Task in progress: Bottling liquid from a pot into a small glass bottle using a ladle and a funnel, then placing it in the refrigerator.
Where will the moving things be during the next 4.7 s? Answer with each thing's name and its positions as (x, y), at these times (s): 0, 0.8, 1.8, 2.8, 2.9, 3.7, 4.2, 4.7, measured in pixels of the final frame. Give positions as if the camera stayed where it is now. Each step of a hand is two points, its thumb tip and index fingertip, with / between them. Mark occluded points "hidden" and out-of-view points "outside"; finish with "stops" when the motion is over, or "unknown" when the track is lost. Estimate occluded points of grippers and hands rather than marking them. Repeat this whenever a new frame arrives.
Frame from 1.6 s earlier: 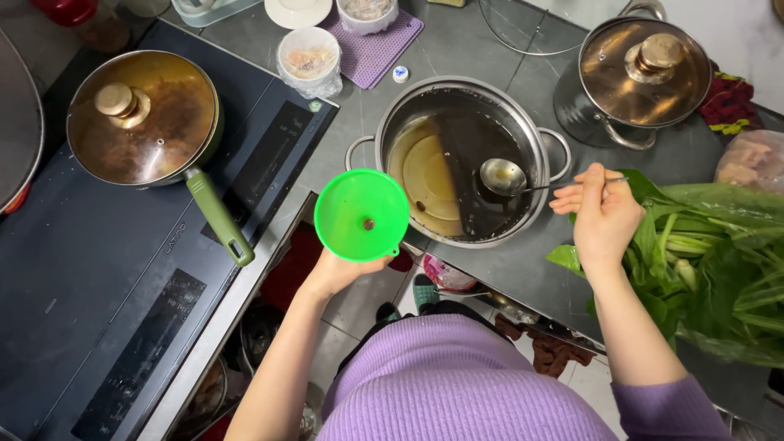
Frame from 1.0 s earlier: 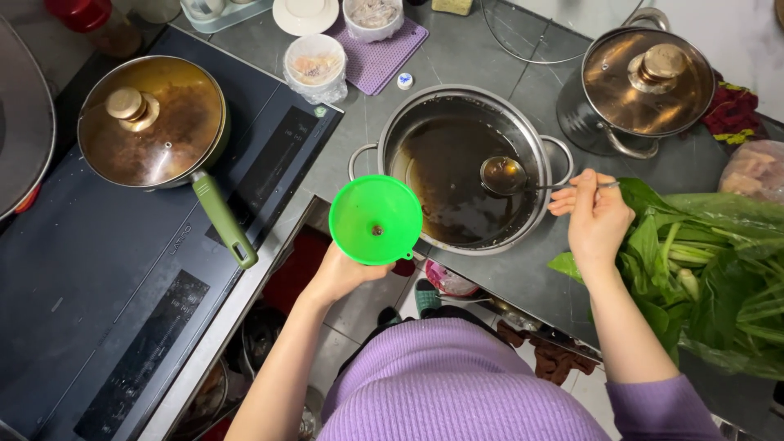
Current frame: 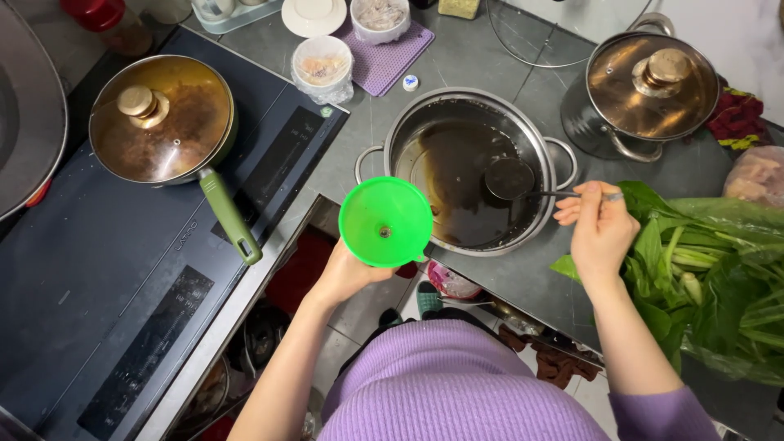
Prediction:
green plastic funnel: (386, 223) (392, 217) (398, 237) (396, 222) stops
steel ladle: (534, 192) (530, 162) (435, 197) (437, 169) (450, 165) (524, 206) (532, 180) (532, 155)
left hand: (399, 266)/(388, 242) (396, 264)/(386, 216) (408, 265)/(371, 188) (397, 266)/(393, 240) (398, 262)/(389, 220) (397, 267)/(394, 246) (406, 266)/(394, 242) (402, 265)/(390, 239)
right hand: (596, 184)/(578, 195) (709, 160)/(666, 179) (595, 196)/(567, 202) (600, 215)/(569, 205) (622, 188)/(592, 187) (604, 167)/(585, 194) (605, 173)/(588, 181) (710, 139)/(670, 148)

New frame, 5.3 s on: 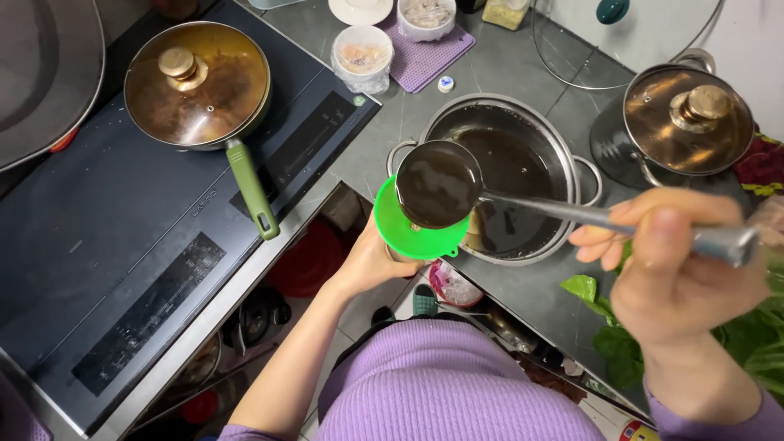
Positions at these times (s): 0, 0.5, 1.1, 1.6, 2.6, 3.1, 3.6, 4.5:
steel ladle: (490, 196) (477, 191) (516, 180) (545, 228) (567, 219) (565, 187) (487, 204) (472, 185)
left hand: (427, 266)/(408, 192) (425, 260)/(405, 181) (419, 261)/(412, 212) (422, 267)/(419, 221) (421, 272)/(417, 211) (419, 270)/(410, 205) (427, 270)/(408, 190) (422, 271)/(401, 191)
right hand: (667, 215)/(633, 214) (615, 261)/(594, 252) (724, 232)/(667, 236) (627, 202)/(610, 219) (659, 223)/(633, 228) outside/(761, 186) (691, 207)/(635, 215) (649, 301)/(599, 262)

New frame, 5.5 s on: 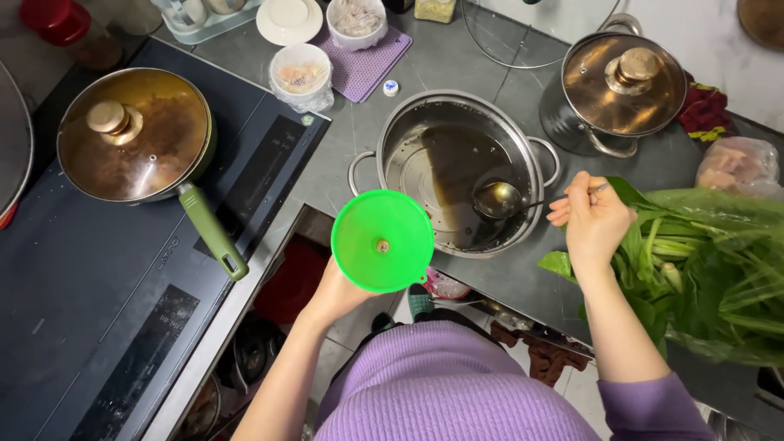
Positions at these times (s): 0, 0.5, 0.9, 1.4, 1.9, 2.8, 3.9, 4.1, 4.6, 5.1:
steel ladle: (518, 207) (519, 189) (525, 175) (513, 156) (431, 203) (428, 184) (465, 154) (521, 163) (512, 180) (511, 178)
left hand: (403, 289)/(383, 216) (400, 292)/(383, 218) (399, 290)/(380, 218) (393, 287)/(369, 217) (393, 282)/(379, 222) (398, 278)/(375, 213) (401, 277)/(372, 220) (400, 276)/(381, 239) stops
right hand: (581, 175)/(567, 197) (582, 166)/(564, 186) (614, 159)/(591, 172) (718, 108)/(673, 122) (613, 139)/(569, 175) (609, 189)/(569, 206) (665, 117)/(616, 134) (639, 114)/(601, 143) (568, 139)/(556, 165) (569, 144)/(555, 165)

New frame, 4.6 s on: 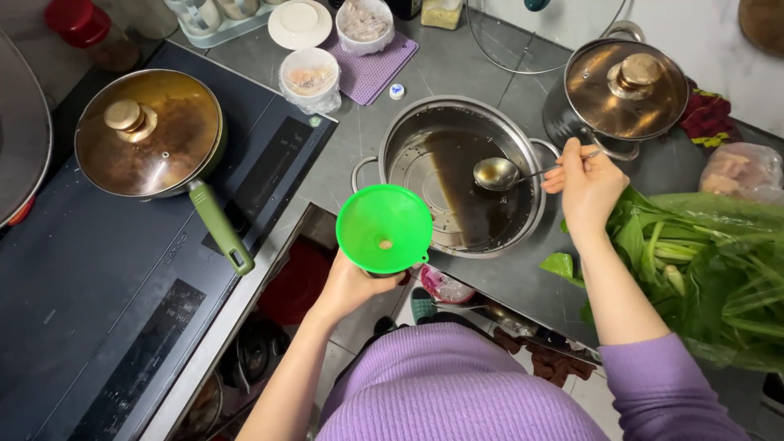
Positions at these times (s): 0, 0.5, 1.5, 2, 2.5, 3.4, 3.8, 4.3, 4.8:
green plastic funnel: (383, 229) (385, 229) (386, 229) (388, 228) (387, 230) (387, 246) (387, 234) (368, 231) (371, 240)
steel ladle: (517, 180) (516, 178) (519, 180) (522, 166) (473, 174) (441, 204) (453, 190) (509, 167) (497, 202)
left hand: (406, 279)/(385, 237) (407, 278)/(384, 234) (408, 279)/(386, 234) (408, 275)/(380, 222) (407, 275)/(374, 213) (407, 273)/(366, 198) (406, 275)/(372, 208) (389, 270)/(373, 235) (392, 272)/(368, 234)
right hand: (572, 140)/(561, 165) (573, 145)/(559, 166) (575, 154)/(560, 174) (621, 139)/(591, 162) (686, 99)/(626, 145) (593, 188)/(570, 212) (634, 130)/(592, 165) (632, 146)/(603, 173) (557, 195)/(543, 205)

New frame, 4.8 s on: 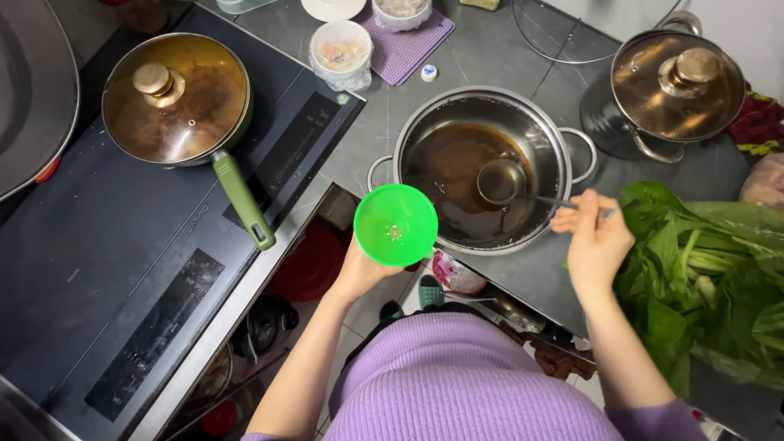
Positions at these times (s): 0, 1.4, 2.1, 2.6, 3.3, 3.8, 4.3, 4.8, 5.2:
green plastic funnel: (396, 225) (409, 257) (475, 177) (490, 170) (494, 182) (458, 207) stops
small glass bottle: hidden hidden (402, 247) (387, 250) (385, 249) (379, 252) (372, 241) (365, 239) (378, 260)
white bottle cap with blue writing: (429, 72) (429, 72) (429, 72) (429, 72) (429, 72) (429, 72) (423, 63) (321, 246) (349, 268)
left hand: (412, 259)/(391, 218) (425, 278)/(407, 249) (422, 275)/(397, 224) (413, 274)/(381, 220) (414, 272)/(380, 218) (411, 272)/(371, 223) (401, 256)/(362, 219) (387, 263)/(351, 219) (399, 289)/(363, 235)
right hand: (593, 193)/(576, 203) (405, 308)/(431, 195) (476, 207)/(515, 115) (463, 192)/(501, 140) (471, 208)/(494, 149) (451, 99)/(455, 85) (426, 60)/(422, 57) (353, 243)/(331, 230) (346, 261)/(397, 233)

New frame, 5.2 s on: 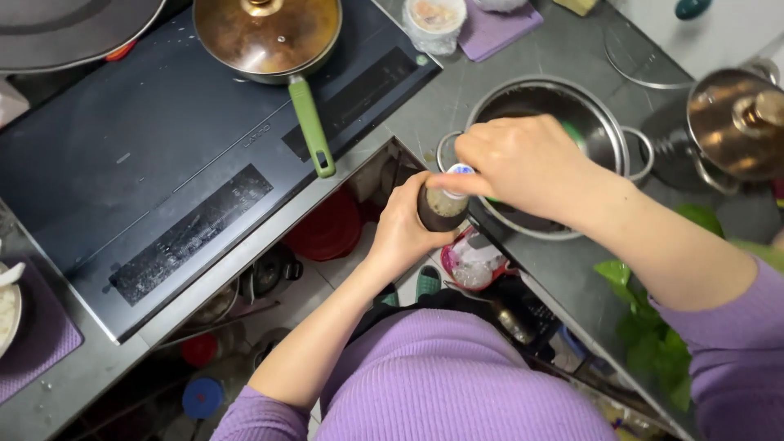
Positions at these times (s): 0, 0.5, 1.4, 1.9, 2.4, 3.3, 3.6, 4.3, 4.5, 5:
small glass bottle: (442, 203) (484, 261) outside outside outside outside outside outside outside outside
white bottle cap with blue writing: (459, 175) (546, 305) outside outside outside hidden hidden outside outside outside
left hand: (456, 235)/(434, 177) (492, 300)/(482, 233) outside outside outside outside outside outside outside outside
right hand: (434, 183)/(491, 167) (519, 280)/(506, 241) outside outside outside outside outside outside outside outside

